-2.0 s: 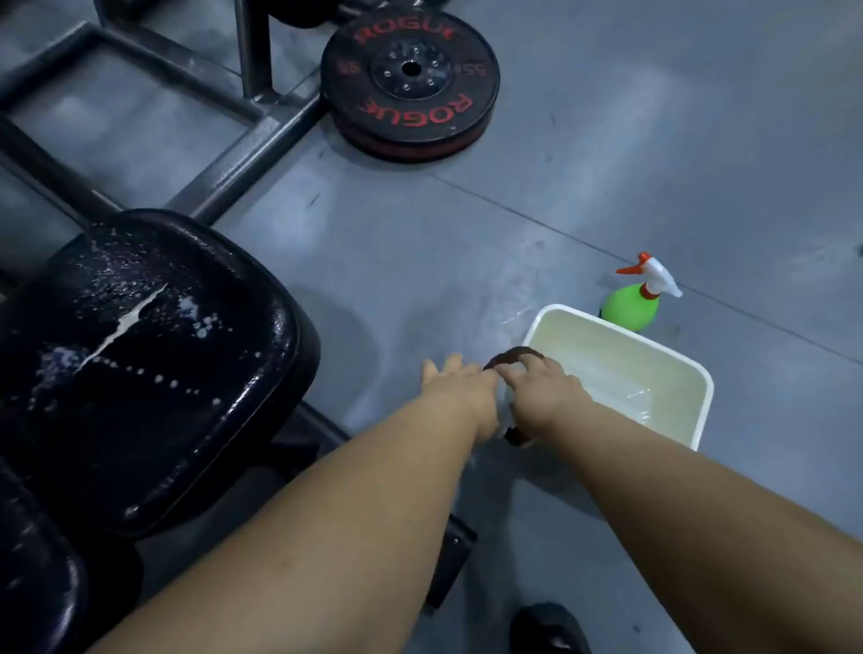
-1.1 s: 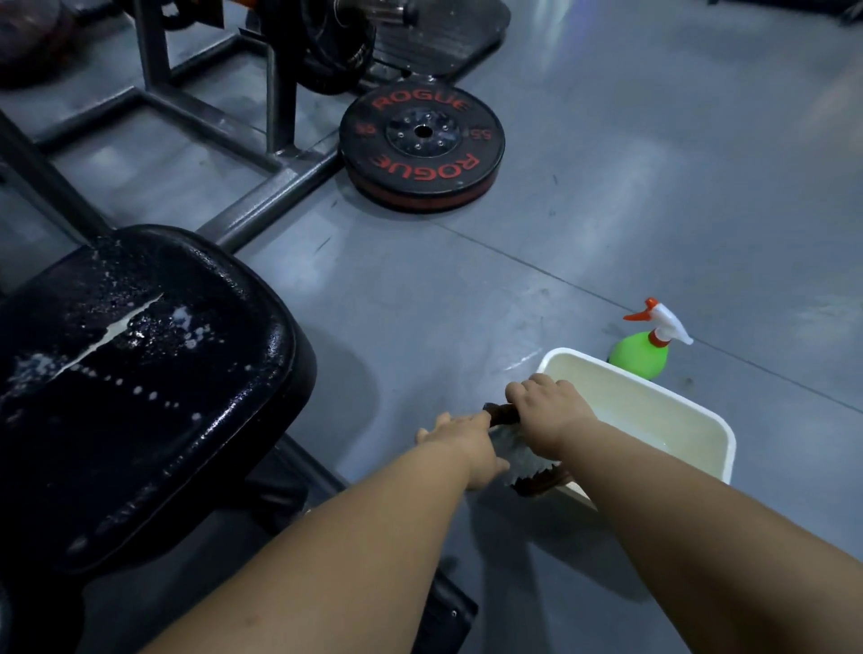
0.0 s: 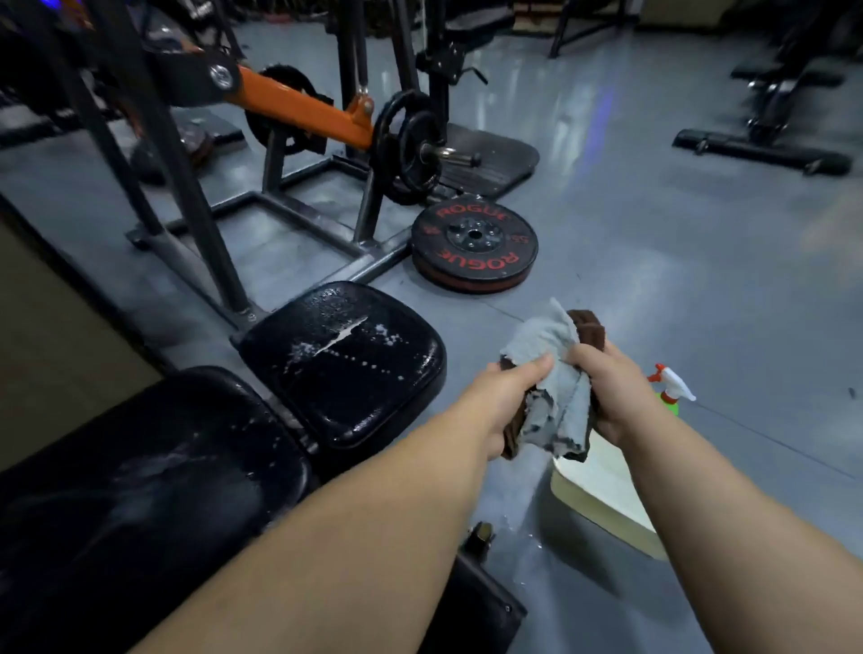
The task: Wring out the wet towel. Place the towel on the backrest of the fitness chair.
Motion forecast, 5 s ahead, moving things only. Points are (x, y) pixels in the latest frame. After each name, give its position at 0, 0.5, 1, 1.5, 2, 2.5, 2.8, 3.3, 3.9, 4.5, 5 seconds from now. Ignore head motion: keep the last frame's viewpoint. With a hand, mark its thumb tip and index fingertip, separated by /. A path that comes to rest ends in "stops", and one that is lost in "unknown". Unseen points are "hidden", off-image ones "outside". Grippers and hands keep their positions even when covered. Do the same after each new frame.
brown towel: (585, 334) (411, 333) (368, 357) (276, 387) (145, 373) (29, 387) outside outside outside outside outside
ragged gray sponge cloth: (553, 384) (461, 351) (441, 359) (468, 356) (224, 561) (89, 535) (26, 546) (22, 444) (11, 403) (4, 373) (176, 355)
left hand: (555, 359)/(541, 368) (475, 326)/(430, 273) (285, 407)/(224, 309) (172, 443)/(136, 275) outside outside outside outside outside outside (142, 371)/(127, 323)
right hand: (559, 358)/(553, 334) (463, 273)/(469, 278) (470, 294)/(480, 269) (496, 312)/(510, 296) (72, 304)/(84, 430) outside outside outside outside outside (144, 333)/(118, 335)

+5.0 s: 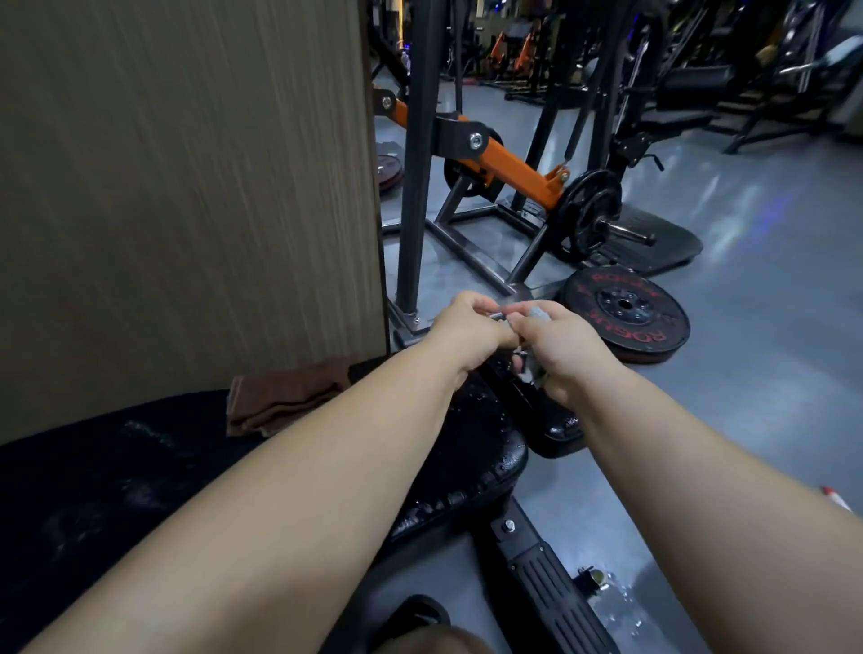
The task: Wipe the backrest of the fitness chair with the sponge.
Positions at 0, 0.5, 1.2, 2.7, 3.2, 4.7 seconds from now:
ragged gray sponge cloth: (530, 337) (556, 358) (561, 377) (601, 381) (627, 397) (568, 391)
left hand: (514, 340)/(506, 310) (526, 348)/(528, 351) (563, 368)/(562, 363) (554, 341)/(551, 305) (541, 450)/(545, 418) (560, 435)/(545, 390)
right hand: (511, 319)/(502, 315) (534, 346)/(547, 376) (548, 381)/(563, 359) (609, 350)/(636, 364) (636, 393)/(635, 398) (560, 407)/(549, 397)

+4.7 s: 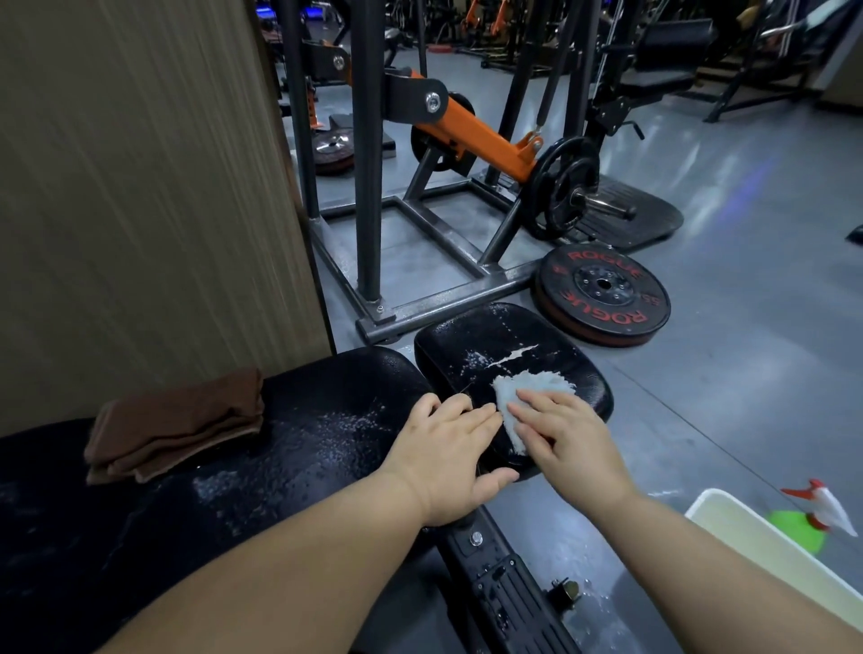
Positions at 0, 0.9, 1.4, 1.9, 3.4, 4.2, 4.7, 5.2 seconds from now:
ragged gray sponge cloth: (529, 402) (552, 358) (539, 351) (523, 340) (490, 313) (488, 309) (543, 326) (577, 366)
left hand: (515, 465)/(501, 402) (501, 452)/(504, 399) (498, 451)/(508, 397) (500, 445)/(509, 392) (502, 433)/(508, 390) (491, 412)/(500, 376) (492, 415)/(497, 377) (500, 422)/(498, 377)
right hand: (518, 423)/(507, 408) (555, 377)/(527, 351) (540, 371)/(515, 342) (524, 357)/(499, 333) (492, 326)/(470, 304) (489, 304)/(484, 295) (553, 331)/(543, 310) (583, 391)/(561, 361)

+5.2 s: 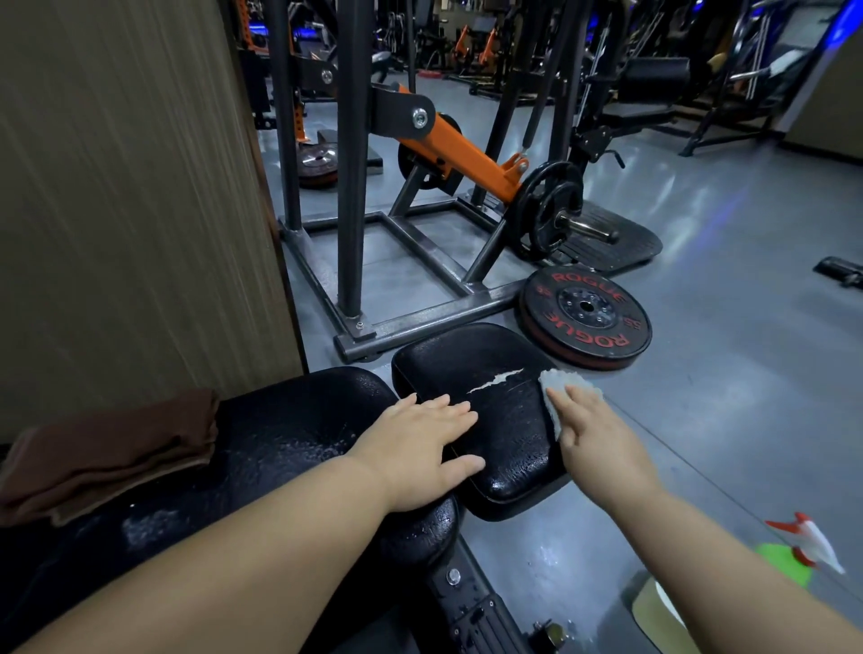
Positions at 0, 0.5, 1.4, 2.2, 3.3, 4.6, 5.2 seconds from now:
ragged gray sponge cloth: (564, 391) (537, 411) (470, 392) (487, 418) (463, 360) (524, 407) (510, 354)
left hand: (481, 453)/(480, 403) (494, 473)/(479, 409) (498, 511)/(471, 421) (480, 509)/(466, 428) (469, 496)/(469, 426) (489, 463)/(484, 397) (498, 439)/(497, 380)
right hand: (570, 419)/(547, 386) (536, 439)/(514, 408) (476, 416)/(447, 383) (492, 447)/(459, 414) (460, 380)/(442, 349) (524, 448)/(500, 401) (503, 374)/(490, 342)

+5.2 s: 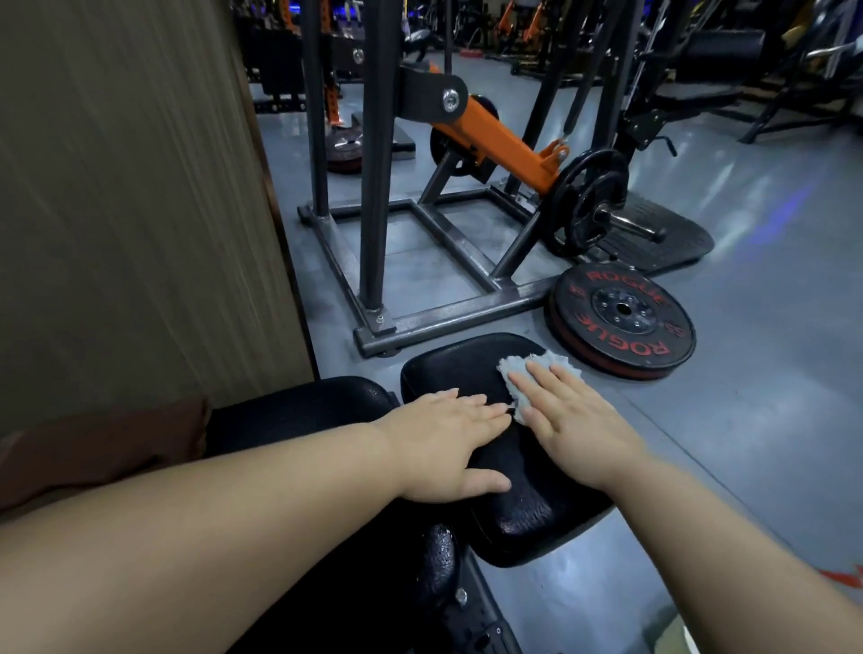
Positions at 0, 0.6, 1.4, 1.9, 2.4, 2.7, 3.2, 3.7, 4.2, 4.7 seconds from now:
ragged gray sponge cloth: (533, 375) (523, 354) (455, 336) (576, 389) (547, 530) (615, 473) (577, 514) (558, 527) (634, 462) (615, 420)
left hand: (510, 476)/(516, 404) (513, 483)/(514, 404) (504, 487)/(514, 401) (506, 488)/(510, 403) (559, 491)/(573, 430) (555, 486)/(581, 436) (549, 483)/(578, 438) (551, 482)/(579, 438) (551, 484)/(578, 441) (562, 478)/(586, 435)
right hand: (522, 397)/(511, 358) (515, 371)/(511, 338) (466, 342)/(450, 322) (580, 406)/(577, 368) (526, 558)/(553, 505) (613, 485)/(648, 451) (578, 507)/(627, 497) (543, 528)/(605, 515) (629, 460)/(639, 436) (609, 426)/(601, 396)

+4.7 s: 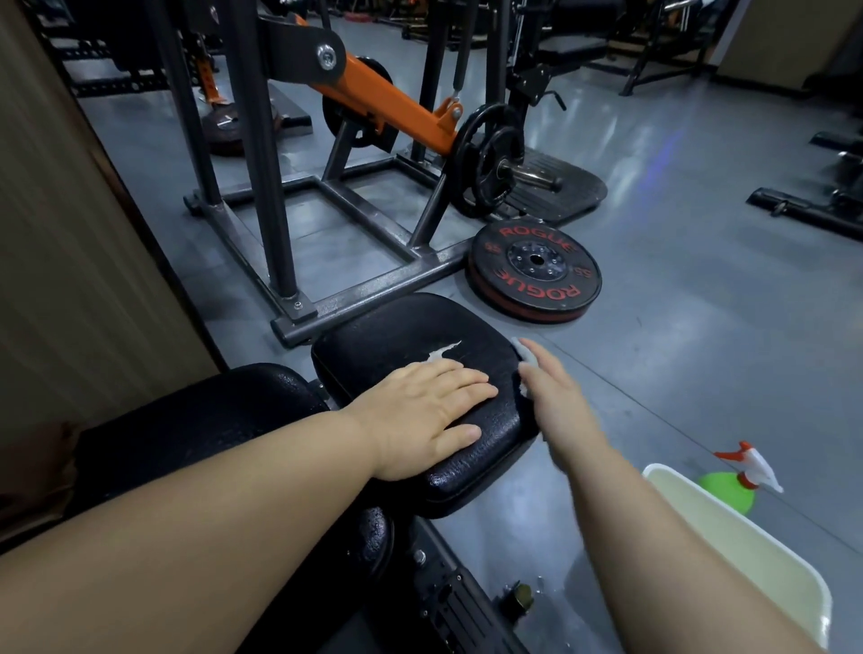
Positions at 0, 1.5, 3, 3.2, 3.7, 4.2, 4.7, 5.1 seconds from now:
ragged gray sponge cloth: (525, 359) (509, 347) (433, 304) (390, 310) (369, 315) (337, 351) (344, 367) (338, 390)
left hand: (481, 422)/(499, 377) (526, 317)/(523, 322) (418, 295)/(418, 302) (377, 301)/(373, 312) (359, 307)/(367, 320) (319, 353)/(314, 352) (343, 371)/(327, 364) (419, 385)/(361, 348)
right hand: (520, 366)/(510, 339) (499, 355)/(501, 351) (460, 350)/(473, 319) stops

